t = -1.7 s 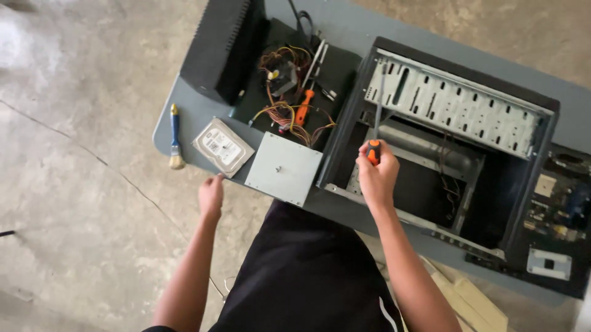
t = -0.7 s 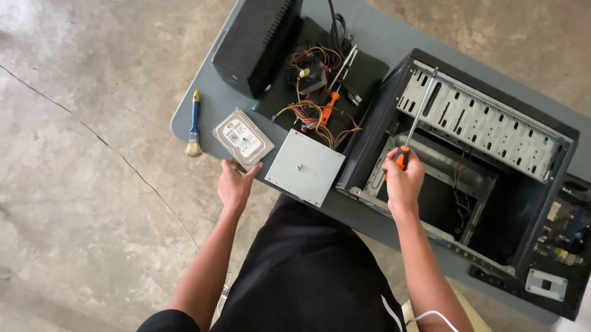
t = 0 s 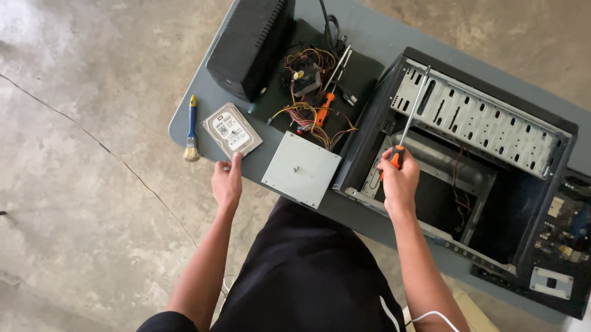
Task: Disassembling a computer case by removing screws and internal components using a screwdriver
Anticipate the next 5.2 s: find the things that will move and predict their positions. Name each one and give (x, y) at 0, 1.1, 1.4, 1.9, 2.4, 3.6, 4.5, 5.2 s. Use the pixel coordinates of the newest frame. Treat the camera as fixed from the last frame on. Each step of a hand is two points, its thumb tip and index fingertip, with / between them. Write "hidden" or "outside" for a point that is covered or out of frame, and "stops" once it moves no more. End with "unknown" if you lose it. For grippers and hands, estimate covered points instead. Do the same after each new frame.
long screwdriver with orange and black handle: (404, 135) (399, 135) (350, 169) (411, 173) (415, 172) (355, 180) (376, 192) outside
black computer case: (457, 164) (457, 164) (457, 164) (457, 164) (457, 164) (457, 164) (496, 171) (557, 141)
left hand: (240, 153)/(234, 166) (258, 134)/(254, 129) (298, 111)/(299, 114) (246, 144)/(245, 144) (265, 164)/(266, 155) (293, 151)/(281, 140) (241, 131)/(252, 132) (371, 155)/(378, 162)
right hand: (378, 165)/(381, 159) (384, 158)/(387, 158) (367, 185)/(369, 176) (411, 180)/(413, 183) (412, 177)/(412, 183) (369, 194)/(372, 185) (389, 195)/(416, 191) outside

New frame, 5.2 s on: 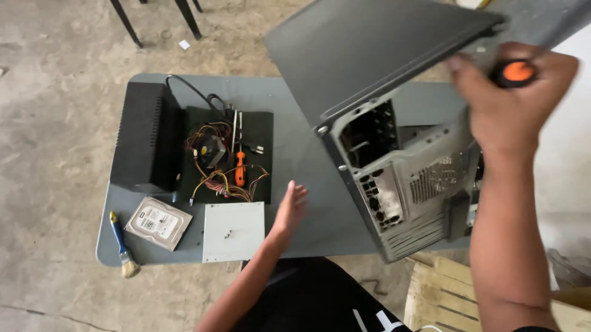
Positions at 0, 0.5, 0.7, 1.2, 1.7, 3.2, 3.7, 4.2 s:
long screwdriver with orange and black handle: (531, 57) (578, 182) (547, 197) (431, 227) (408, 243) (418, 241) (421, 283) (419, 282)
black computer case: (392, 120) (412, 133) (401, 143) (356, 159) (343, 168) (353, 159) stops
left hand: (291, 186)/(304, 187) (298, 163)/(305, 166) (295, 161)/(293, 163) (296, 139)/(274, 137) (295, 139)/(271, 130) (337, 240)/(338, 200) (410, 231)/(427, 232) (414, 228)/(416, 232)
right hand: (452, 56)/(494, 92) (562, 159)/(555, 189) (521, 188)/(504, 205) (430, 221)/(418, 224) (400, 234)/(390, 232) (394, 258)/(403, 254) (422, 301)/(414, 294) (421, 298)/(409, 291)

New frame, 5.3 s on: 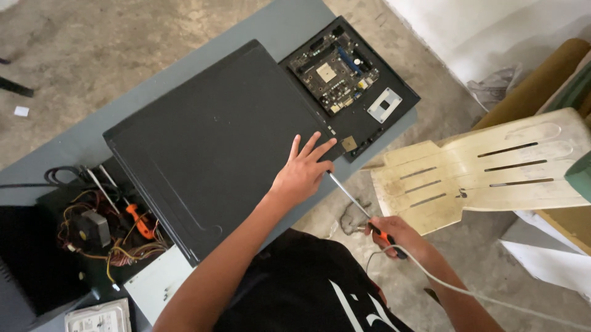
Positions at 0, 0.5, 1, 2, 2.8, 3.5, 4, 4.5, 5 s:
left hand: (322, 175)/(328, 172) (322, 172)/(335, 148) (322, 171)/(335, 151) (323, 170)/(338, 157) (322, 171)/(339, 146) (320, 171)/(329, 167) stops
right hand: (370, 213)/(376, 240) (372, 227)/(364, 234) (373, 223)/(368, 245) (365, 233)/(362, 232) (380, 225)/(371, 238) (366, 229)/(375, 223) (370, 226)/(363, 227) (373, 220)/(367, 229) (381, 217)/(373, 226)

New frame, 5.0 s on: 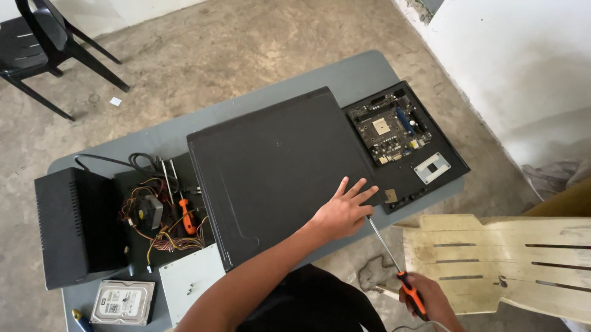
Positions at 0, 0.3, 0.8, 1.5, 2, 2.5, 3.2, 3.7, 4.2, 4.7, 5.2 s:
long screwdriver with orange and black handle: (397, 266) (395, 263) (393, 264) (393, 267) (392, 265) (412, 260) (401, 242) (384, 272) (388, 310) (390, 273) (398, 296)
left hand: (365, 217)/(368, 215) (364, 217)/(369, 214) (358, 215)/(367, 213) (366, 217)/(373, 212) (357, 210)/(364, 212) (356, 217)/(367, 213) (361, 220)/(367, 222) (365, 217)/(369, 218) (367, 215)/(369, 216) (360, 211)/(374, 204) (363, 210)/(375, 201)
right hand: (409, 277)/(398, 284) (394, 288)/(407, 283) (395, 284)/(401, 280) (393, 286)/(395, 278) (391, 285)/(394, 277) (405, 276)/(410, 272) (389, 252)/(391, 260) (373, 287)/(381, 297) (383, 314)/(380, 329) (383, 278)/(384, 290) (403, 293)/(391, 296)

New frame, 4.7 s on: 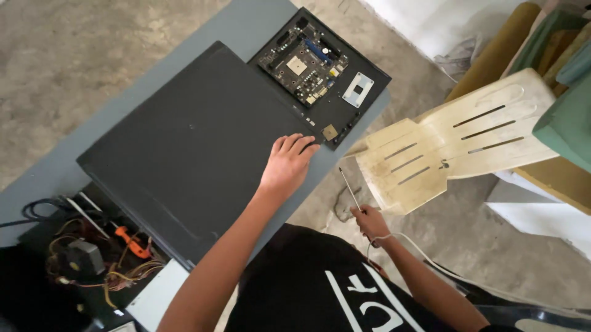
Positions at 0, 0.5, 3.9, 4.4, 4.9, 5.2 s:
long screwdriver with orange and black handle: (356, 201) (368, 219) hidden hidden (274, 142) (289, 153)
right hand: (352, 208)/(356, 218) (370, 214)/(362, 221) (316, 210)/(316, 210) (322, 202)/(323, 203) (329, 202)/(330, 202) (331, 207)/(329, 209)

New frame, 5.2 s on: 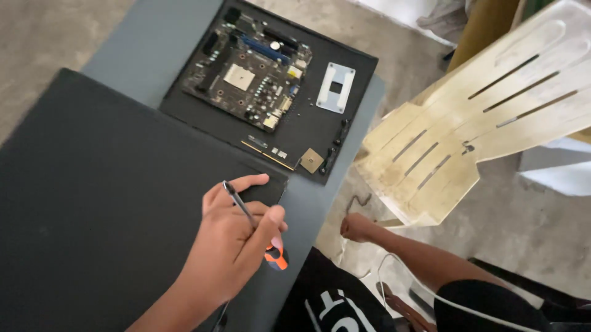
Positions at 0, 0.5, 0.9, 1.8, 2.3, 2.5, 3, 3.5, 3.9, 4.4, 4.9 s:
long screwdriver with orange and black handle: (257, 226) (262, 234) (230, 258) outside outside outside outside outside outside outside outside
black computer case: (111, 203) (111, 203) (111, 203) (111, 203) (111, 203) (111, 203) (203, 162) (206, 157) (205, 165) (203, 165) (207, 158)
left hand: (276, 215)/(279, 258) (269, 219)/(286, 250) (226, 228)/(256, 268) outside outside outside outside outside outside outside outside
right hand: (347, 234)/(345, 236) (366, 265)/(376, 269) (371, 268)/(367, 272) (335, 244)/(329, 238) (299, 223)/(289, 213) (298, 216)/(295, 209) (216, 287)/(235, 293) (218, 298)/(234, 308) (219, 286)/(239, 291) outside/(223, 321) outside/(224, 327)

